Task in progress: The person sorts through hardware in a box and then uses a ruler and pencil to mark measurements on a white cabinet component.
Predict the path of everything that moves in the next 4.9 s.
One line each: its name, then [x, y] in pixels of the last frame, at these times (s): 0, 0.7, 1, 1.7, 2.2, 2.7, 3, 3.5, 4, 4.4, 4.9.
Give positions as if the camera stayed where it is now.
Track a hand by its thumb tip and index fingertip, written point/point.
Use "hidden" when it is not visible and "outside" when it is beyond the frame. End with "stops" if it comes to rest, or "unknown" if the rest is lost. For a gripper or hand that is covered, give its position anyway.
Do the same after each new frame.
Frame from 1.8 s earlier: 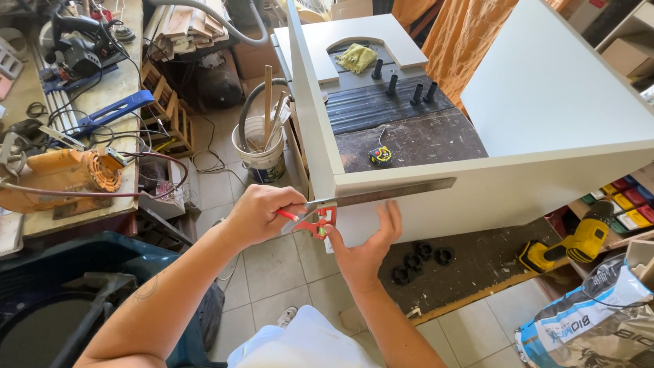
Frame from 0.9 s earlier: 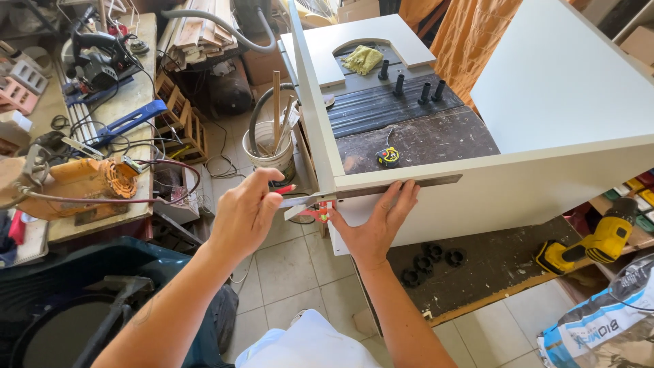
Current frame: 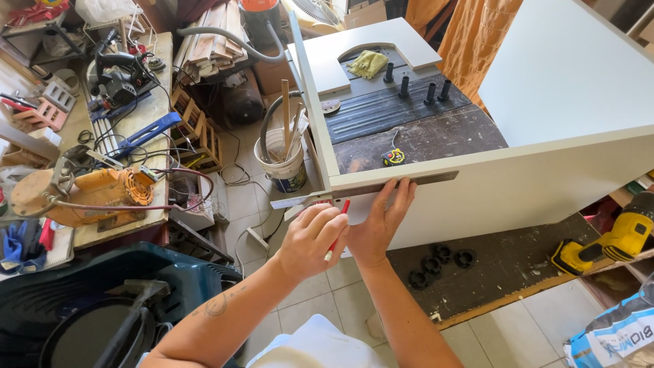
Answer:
combination square with orange head: [358, 190] [362, 190] [363, 191] [361, 192] [361, 201] [360, 212] [357, 214] [350, 214] [357, 184] [359, 186] [353, 189]
red pencil: [337, 229] [342, 217] [343, 219] [344, 220] [344, 227] [345, 236] [292, 232] [282, 215] [372, 148] [379, 152] [366, 146]
left hand: [348, 227]/[352, 218] [348, 220]/[351, 211] [351, 218]/[352, 211] [351, 222]/[352, 215] [350, 230]/[351, 225] [349, 238]/[350, 234] [305, 240]/[312, 225] [299, 219]/[301, 222] [364, 152]/[357, 156] [372, 156]/[379, 155] [351, 164]/[361, 163]
right hand: [336, 202]/[392, 180] [347, 202]/[392, 180] [345, 199]/[393, 180] [347, 200]/[392, 181] [352, 212]/[389, 190] [348, 218]/[385, 203] [332, 222]/[386, 202] [341, 228]/[384, 209] [357, 200]/[386, 181] [357, 196]/[369, 173] [349, 199]/[368, 179]

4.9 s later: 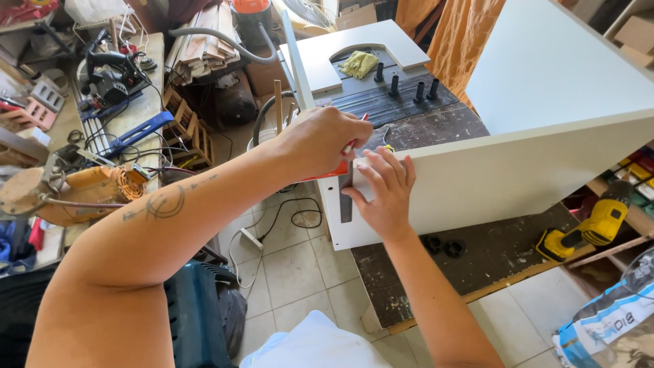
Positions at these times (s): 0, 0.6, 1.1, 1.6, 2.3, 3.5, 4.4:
combination square with orange head: [345, 176] [331, 171] [332, 168] [326, 165] [314, 157] [329, 182] [328, 181]
red pencil: [357, 133] [333, 140] [336, 132] [331, 128] [353, 125] [355, 174] [352, 176]
left hand: [343, 151]/[352, 149] [338, 152]/[334, 154] [340, 150]/[334, 155] [334, 148]/[330, 149] [350, 141]/[368, 143] [350, 178]/[347, 177] [347, 180]/[344, 178]
right hand: [342, 188]/[360, 167] [277, 215]/[315, 184] [261, 184]/[308, 170] [260, 186]/[299, 167] [265, 184]/[302, 165] stops

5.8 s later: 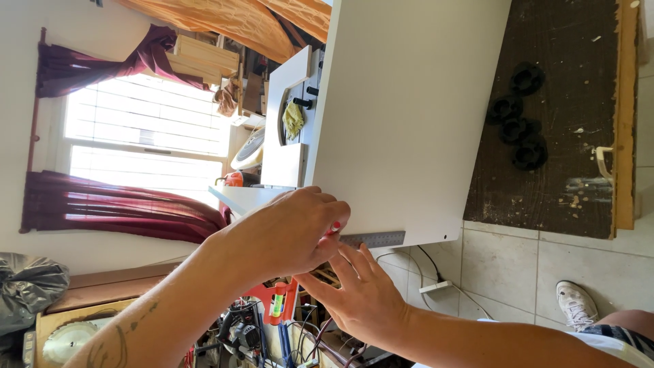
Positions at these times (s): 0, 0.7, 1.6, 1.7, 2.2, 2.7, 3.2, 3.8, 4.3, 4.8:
combination square with orange head: [345, 240] [347, 241] [349, 237] [349, 238] [351, 224] [354, 206] [305, 210] [518, 244] outside outside
red pencil: [333, 228] [336, 227] [341, 228] [342, 227] [344, 214] [349, 186] [279, 171] [352, 218] outside outside
left hand: [332, 237]/[333, 234] [337, 237]/[337, 229] [340, 237]/[339, 228] [339, 236]/[339, 228] [343, 225]/[338, 215] [343, 193]/[344, 187] [287, 219]/[280, 205] [380, 233]/[401, 203] outside outside
right hand: [326, 287]/[293, 268] [319, 296]/[295, 269] [320, 290]/[297, 263] [321, 288]/[298, 262] [317, 274]/[300, 244] [319, 258]/[304, 220] [319, 263]/[317, 225] [602, 242]/[566, 209] outside outside

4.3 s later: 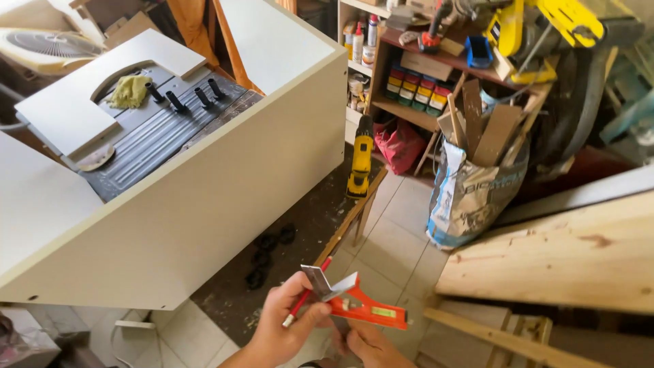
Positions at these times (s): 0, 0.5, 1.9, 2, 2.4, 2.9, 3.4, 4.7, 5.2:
combination square with orange head: [342, 302] [311, 207] outside outside [255, 359] [271, 295] [355, 85] [357, 46] [353, 44]
red pencil: [306, 293] [280, 212] outside outside outside [241, 326] [333, 112] [365, 99] [368, 93]
yellow cordless drill: [361, 162] [361, 162] [286, 252] [286, 255] [287, 254] stops
left hand: [329, 302]/[321, 300] [296, 213]/[291, 209] outside outside outside [258, 312]/[250, 313] [349, 105]/[334, 100] [366, 92]/[362, 83] [367, 85]/[364, 77]
right hand: [351, 333]/[321, 317] [393, 166]/[396, 162] [292, 249]/[283, 265] [289, 252]/[283, 267] [288, 255]/[268, 267] [299, 227]/[271, 222] [368, 92]/[365, 84] [366, 32]/[369, 23] [362, 20]/[359, 15]

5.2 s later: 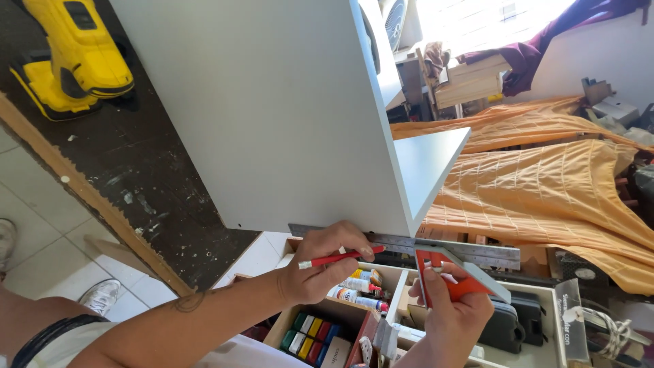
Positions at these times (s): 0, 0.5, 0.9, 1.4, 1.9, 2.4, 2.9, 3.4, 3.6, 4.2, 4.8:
combination square with orange head: [411, 247] [408, 241] [409, 240] [409, 237] [410, 237] [410, 233] [410, 233] [408, 233] [408, 233] [408, 232] [404, 213]
red pencil: [340, 258] [332, 249] [336, 244] [339, 242] [337, 241] [333, 245] [330, 244] [337, 238] [338, 238] [334, 235] [325, 216]
left hand: [354, 258]/[367, 255] [356, 251]/[359, 248] [361, 240]/[361, 236] [364, 238]/[362, 235] [362, 240]/[362, 236] [358, 244]/[366, 240] [352, 242]/[364, 240] [359, 235]/[359, 231] [358, 234]/[359, 234] [355, 231]/[354, 233] [347, 209]/[346, 212]
right hand: [432, 268]/[437, 265] [428, 261]/[431, 260] [425, 257]/[424, 268] [425, 258]/[428, 266] [425, 258]/[427, 264] [426, 254]/[436, 256] [421, 256]/[435, 253] [419, 255]/[426, 255] [417, 254]/[426, 254] [417, 253]/[431, 253] [414, 234]/[433, 235]

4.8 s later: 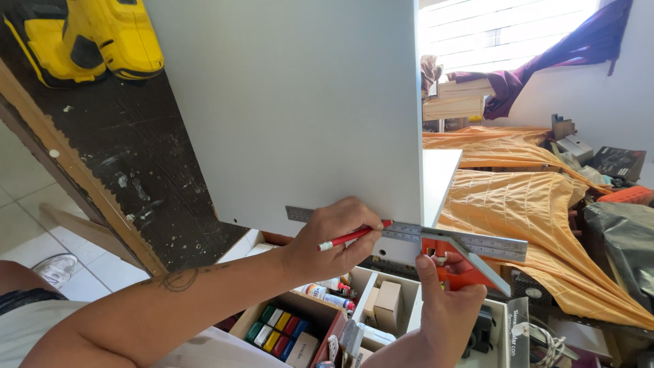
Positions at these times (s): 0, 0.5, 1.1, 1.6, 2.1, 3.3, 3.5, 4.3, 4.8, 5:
combination square with orange head: [414, 234] [414, 215] [442, 292] [413, 333] [369, 295] [360, 230] [359, 216] stops
red pencil: [354, 235] [350, 215] [356, 260] [372, 338] [372, 294] [350, 264] [359, 272] stops
left hand: [376, 231]/[376, 234] [373, 210]/[374, 212] [388, 279]/[388, 258] [394, 347]/[405, 329] [375, 282]/[381, 296] [372, 265]/[384, 262] [383, 269]/[386, 270] [391, 265]/[396, 266] [389, 267]/[392, 267] [388, 266]/[389, 267]
right hand: [423, 256]/[438, 258] [424, 238]/[437, 240] [427, 304]/[439, 304] [391, 330]/[404, 334] [386, 332]/[388, 297] [367, 267]/[373, 272] stops

